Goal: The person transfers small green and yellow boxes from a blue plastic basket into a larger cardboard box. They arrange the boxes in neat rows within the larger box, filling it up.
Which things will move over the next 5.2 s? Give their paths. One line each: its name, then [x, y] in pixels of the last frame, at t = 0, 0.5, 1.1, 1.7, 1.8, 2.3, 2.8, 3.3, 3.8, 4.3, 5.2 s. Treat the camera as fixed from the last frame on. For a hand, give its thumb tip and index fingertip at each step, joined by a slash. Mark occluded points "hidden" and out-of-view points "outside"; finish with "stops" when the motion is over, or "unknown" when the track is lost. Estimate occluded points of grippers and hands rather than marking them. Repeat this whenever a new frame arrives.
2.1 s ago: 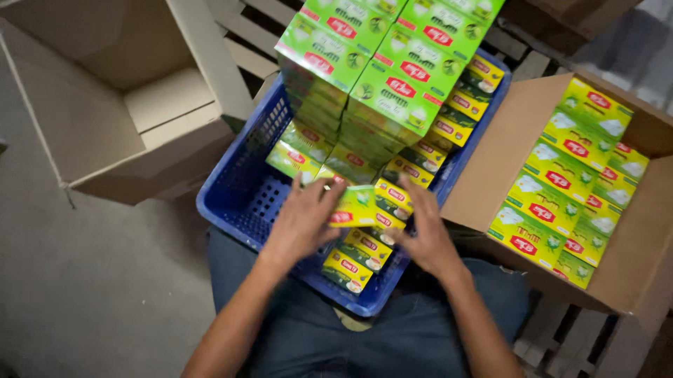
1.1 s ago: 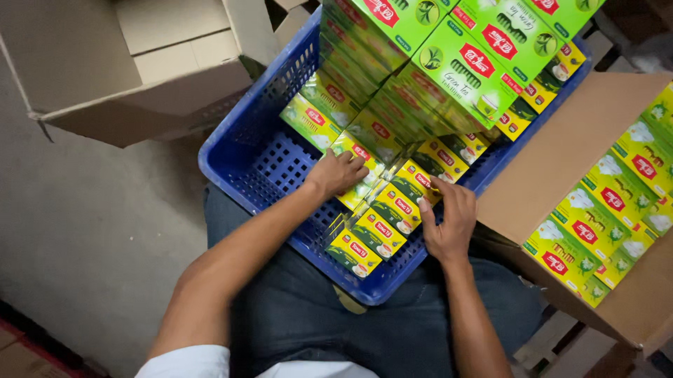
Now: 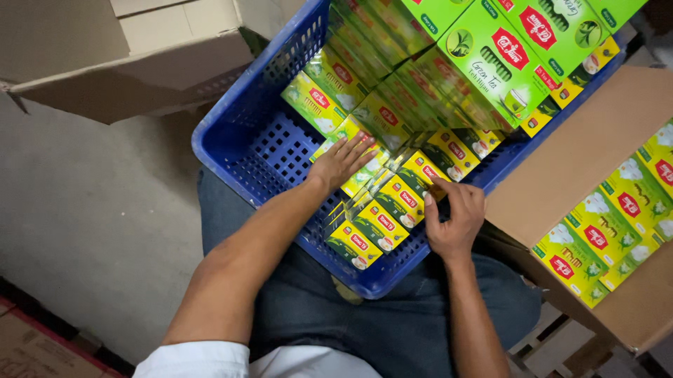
yellow-green tea box: [634, 197] [634, 197] [634, 197] [634, 197] [634, 195] [642, 199] outside [523, 193] [370, 206] [283, 133] [291, 129]
left hand: [349, 172]/[374, 153] [343, 174]/[373, 158] [343, 192]/[365, 153] [331, 192]/[343, 173] [329, 190]/[339, 172] [308, 170]/[317, 153] [320, 186]/[330, 169] [352, 231]/[359, 199] [367, 245]/[379, 189] [306, 142]/[310, 138] [313, 128]/[314, 125]
right hand: [427, 195]/[433, 179] [430, 196]/[434, 182] [502, 258]/[507, 246] outside outside outside outside [577, 234]/[607, 209] [385, 217]/[404, 185] [393, 212]/[402, 187] [395, 205]/[402, 189]

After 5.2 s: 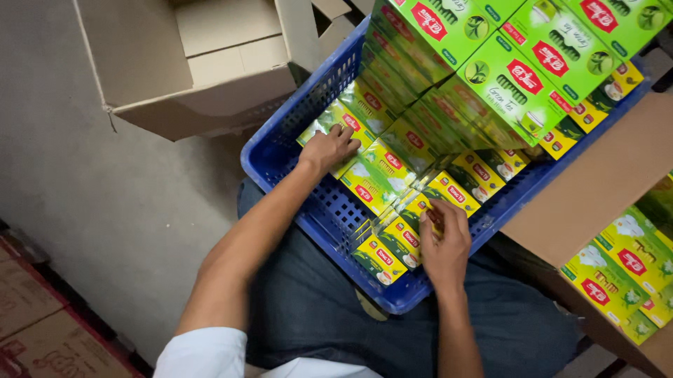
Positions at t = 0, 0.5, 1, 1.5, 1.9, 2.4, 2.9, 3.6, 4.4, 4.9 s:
yellow-green tea box: [636, 252] [636, 252] [636, 252] [636, 252] [636, 252] [636, 252] [636, 252] outside [417, 254] [346, 200]
left hand: [347, 147]/[349, 144] [338, 148]/[339, 150] [341, 149]/[341, 148] [340, 148]/[340, 147] [344, 151]/[342, 146] [365, 200]/[365, 167] [366, 214]/[369, 196] [368, 217]/[372, 201] [402, 284]/[439, 234] [343, 212]/[363, 194]
right hand: [425, 214]/[432, 200] [429, 213]/[433, 203] [426, 214]/[431, 204] [427, 216]/[434, 203] [429, 219]/[435, 206] [533, 287]/[536, 274] outside outside [433, 259]/[463, 236] [453, 237]/[473, 225]

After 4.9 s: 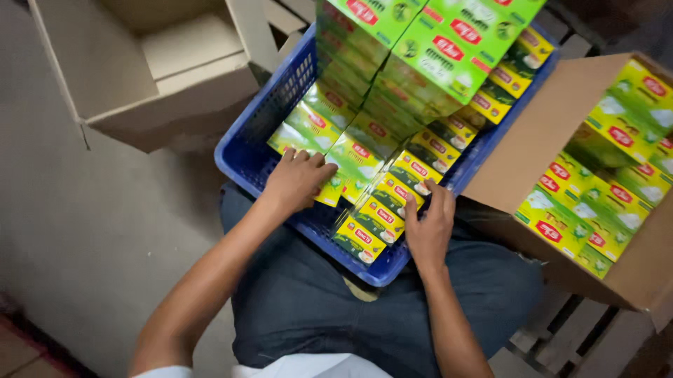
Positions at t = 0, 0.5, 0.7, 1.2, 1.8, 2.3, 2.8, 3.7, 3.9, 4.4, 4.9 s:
yellow-green tea box: [316, 184] [323, 202] [322, 202] [321, 205] [319, 210] [320, 210] [320, 210] [313, 205] [299, 196] [277, 179] [279, 179]
left hand: [314, 193]/[329, 174] [335, 198]/[340, 196] [330, 200]/[342, 195] [316, 210]/[338, 196] [315, 203]/[326, 198] [318, 191]/[331, 186] [301, 190]/[299, 192] [333, 208]/[347, 216] [321, 205]/[330, 208] [298, 189]/[300, 192] [295, 203]/[301, 192]
right hand: [412, 196]/[427, 182] [410, 192]/[417, 183] [410, 192]/[414, 183] [411, 191]/[412, 186] [410, 193]/[411, 188] [410, 193]/[410, 189] [410, 195]/[409, 191] stops

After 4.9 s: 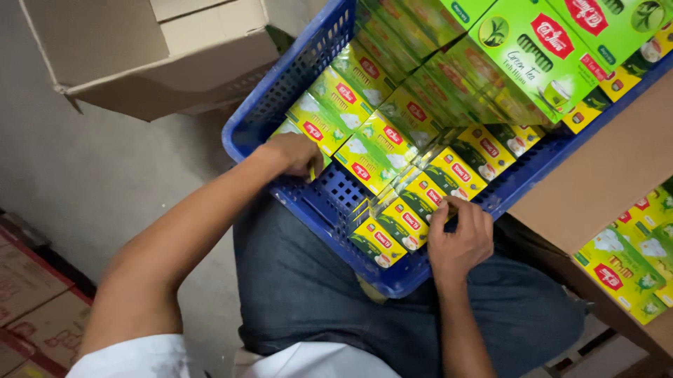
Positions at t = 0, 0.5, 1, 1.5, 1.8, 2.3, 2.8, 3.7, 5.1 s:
yellow-green tea box: [615, 269] [615, 269] [615, 269] [615, 269] [615, 269] [616, 267] [615, 241] [659, 286] [341, 190]
left hand: [313, 182]/[321, 169] [320, 164]/[307, 153] [310, 146]/[304, 153] [314, 144]/[309, 147] [314, 152]/[307, 153] [341, 183]/[323, 162] [333, 168]/[329, 145] [377, 227]/[386, 189] [341, 191]/[369, 181]
right hand: [447, 202]/[446, 202] [449, 205]/[449, 204] [450, 206]/[450, 205] [452, 207]/[453, 206] [452, 219]/[455, 207] [654, 298]/outside [636, 289]/outside [657, 353]/outside [453, 226]/[479, 205]

